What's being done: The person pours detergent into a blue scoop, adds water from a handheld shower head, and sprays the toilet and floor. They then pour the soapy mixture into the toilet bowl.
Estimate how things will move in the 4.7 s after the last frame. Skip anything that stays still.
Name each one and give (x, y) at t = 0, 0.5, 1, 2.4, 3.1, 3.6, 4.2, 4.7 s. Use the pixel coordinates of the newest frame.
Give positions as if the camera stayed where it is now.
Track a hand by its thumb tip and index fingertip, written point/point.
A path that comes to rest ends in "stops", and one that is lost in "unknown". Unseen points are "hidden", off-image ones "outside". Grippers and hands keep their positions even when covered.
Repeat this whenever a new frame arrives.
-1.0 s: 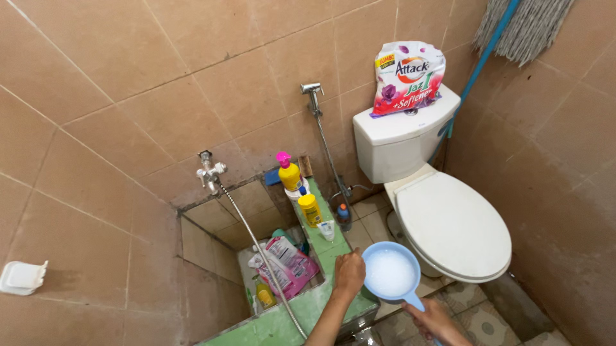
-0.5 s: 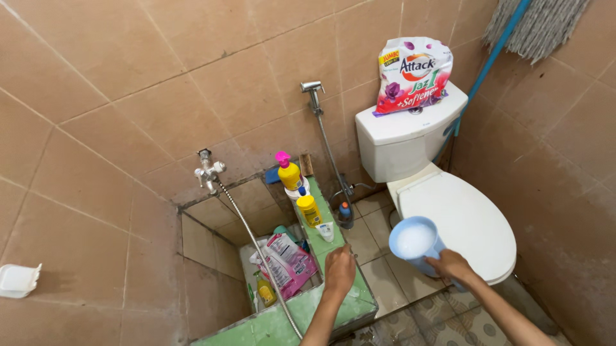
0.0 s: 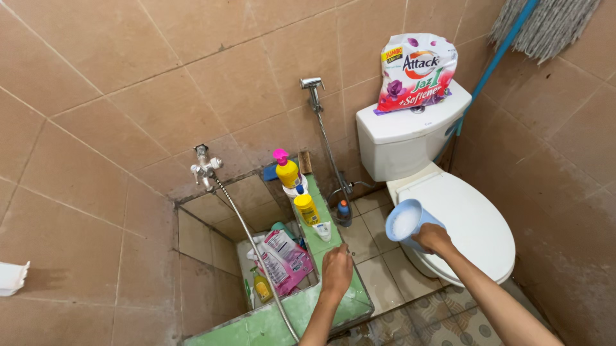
light blue plastic water scoop: (409, 224) (408, 213) (428, 228) (573, 185) (578, 168) (496, 168) (342, 248) (335, 280)
left hand: (349, 255)/(347, 247) (348, 253)/(346, 244) (363, 251)/(361, 241) (489, 200)/(485, 191) (478, 199)/(474, 190) (433, 199)/(424, 185) (318, 258)/(306, 250) (315, 275)/(299, 265)
right hand: (410, 235)/(424, 248) (410, 225)/(425, 240) (441, 248)/(454, 260) (567, 188)/(582, 205) (583, 180)/(583, 198) (517, 203)/(519, 209) (373, 275)/(371, 273) (360, 307)/(361, 304)

